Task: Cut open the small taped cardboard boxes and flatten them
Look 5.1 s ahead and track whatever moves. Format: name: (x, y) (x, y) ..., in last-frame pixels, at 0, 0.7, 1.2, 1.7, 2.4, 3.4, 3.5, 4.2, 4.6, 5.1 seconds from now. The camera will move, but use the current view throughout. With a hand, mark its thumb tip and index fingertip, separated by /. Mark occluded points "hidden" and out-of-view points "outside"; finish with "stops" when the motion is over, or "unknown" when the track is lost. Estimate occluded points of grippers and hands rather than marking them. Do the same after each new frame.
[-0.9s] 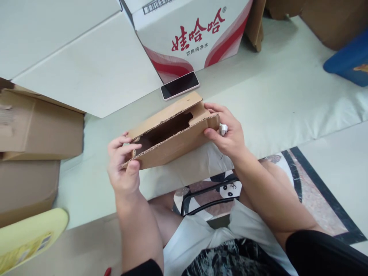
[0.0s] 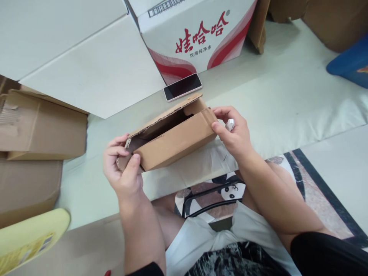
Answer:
small brown cardboard box: (171, 136) (174, 140) (175, 138) (175, 138) (175, 136) (173, 134) (173, 135) (173, 133) (173, 126) (171, 122)
white utility knife: (229, 125) (236, 134) (235, 132) (235, 130) (235, 129) (237, 131) (244, 131) (250, 128) (250, 132) (223, 140)
left hand: (140, 156)/(127, 156) (128, 152)/(131, 156) (137, 151)/(137, 150) (119, 162)/(137, 150) (137, 150)/(137, 150) (144, 155)/(148, 145) (144, 154)/(148, 145) (151, 154)/(141, 144) (162, 158)/(148, 137) (158, 153)/(147, 133)
right hand: (210, 123)/(211, 116) (216, 138)/(215, 142) (214, 135)/(215, 139) (217, 136)/(214, 134) (215, 133)/(215, 133) (219, 131)/(217, 126) (229, 125)/(230, 125) (267, 101)/(247, 121) (285, 104)/(248, 119) (235, 121)/(215, 140)

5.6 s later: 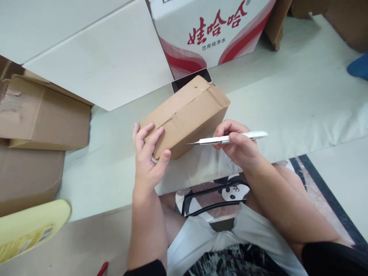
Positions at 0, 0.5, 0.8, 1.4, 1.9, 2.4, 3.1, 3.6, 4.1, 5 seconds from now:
white utility knife: (230, 139) (229, 142) (230, 141) (233, 142) (239, 139) (240, 140) (240, 140) (248, 134) (251, 128) (258, 119)
right hand: (226, 134)/(218, 139) (217, 142)/(215, 141) (220, 139)/(219, 143) (219, 148)/(229, 145) (226, 145)/(237, 144) (227, 145)/(239, 144) (227, 144)/(236, 144) (250, 123)/(238, 134) (294, 106)/(240, 124) (258, 106)/(246, 111)

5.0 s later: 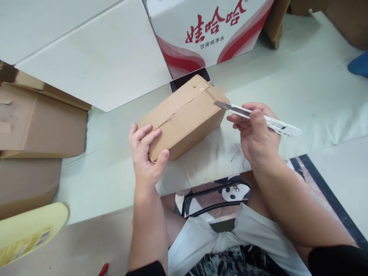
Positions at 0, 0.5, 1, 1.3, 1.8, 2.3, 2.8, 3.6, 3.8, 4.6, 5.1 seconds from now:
small brown cardboard box: (183, 118) (183, 118) (183, 118) (184, 118) (183, 117) (184, 118) (193, 134) (200, 132) stops
white utility knife: (259, 119) (268, 115) (266, 123) (253, 125) (263, 125) (240, 129) (256, 130) (251, 158) (254, 162) (249, 164) (246, 166)
left hand: (167, 152)/(158, 133) (166, 151)/(158, 131) (167, 151)/(158, 132) (166, 150)/(158, 132) (167, 149)/(158, 132) (160, 146)/(156, 136) (151, 153)/(153, 142) (176, 155)/(171, 138) (177, 155)/(171, 138) (175, 154)/(170, 136) (174, 153)/(168, 137)
right hand: (258, 106)/(246, 111) (285, 101)/(253, 106) (260, 111)/(249, 109) (232, 123)/(238, 109) (253, 108)/(245, 112) (218, 131)/(228, 114) (236, 124)/(240, 116) (231, 153)/(233, 138) (238, 164)/(234, 146) (230, 165)/(224, 150) (228, 167)/(222, 152)

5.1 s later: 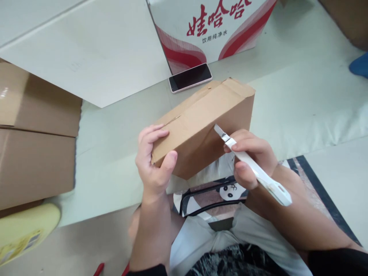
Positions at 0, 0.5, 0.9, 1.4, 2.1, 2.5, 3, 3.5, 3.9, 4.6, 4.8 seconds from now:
small brown cardboard box: (203, 128) (203, 127) (202, 125) (201, 124) (198, 122) stops
white utility knife: (254, 166) (256, 159) (258, 152) (265, 149) (258, 145) (262, 148) (267, 146) (264, 149) (268, 150) (270, 147) (271, 147)
left hand: (175, 152)/(169, 135) (177, 151)/(169, 134) (175, 152)/(167, 134) (174, 154)/(165, 134) (172, 153)/(163, 132) stops

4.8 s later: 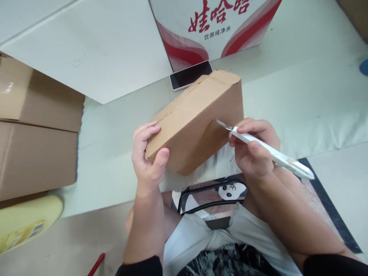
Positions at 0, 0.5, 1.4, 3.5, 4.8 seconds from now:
small brown cardboard box: (196, 122) (196, 121) (195, 122) (101, 102) (199, 148)
white utility knife: (266, 150) (265, 149) (259, 153) (304, 132) (305, 146)
left hand: (166, 151)/(159, 130) (167, 151)/(160, 131) (164, 149)/(157, 131) (140, 127)/(125, 116) (158, 175)/(155, 138)
right hand: (248, 143)/(236, 135) (246, 140)/(236, 133) (237, 146)/(231, 135) (300, 108)/(273, 124) (251, 134)/(249, 129)

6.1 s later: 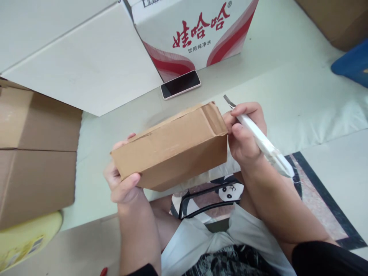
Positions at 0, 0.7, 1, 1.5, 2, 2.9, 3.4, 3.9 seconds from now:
small brown cardboard box: (171, 146) (177, 145) (179, 144) (178, 143) (178, 143) (176, 145) (187, 174) (185, 188)
white utility knife: (260, 139) (268, 137) (267, 137) (265, 137) (266, 137) (264, 136) (254, 138) (242, 153)
left hand: (138, 179)/(134, 160) (142, 177)/(139, 156) (141, 171)/(139, 146) (143, 170)/(140, 147) (143, 169)/(141, 146) (140, 166)/(136, 151) (143, 167)/(153, 157) (143, 165)/(157, 154)
right hand: (236, 123)/(233, 117) (240, 126)/(241, 119) (240, 124)/(240, 119) (238, 124)/(241, 119) (237, 125)/(241, 119) (236, 123)/(239, 116) (222, 124)/(223, 126) (211, 150)/(214, 145)

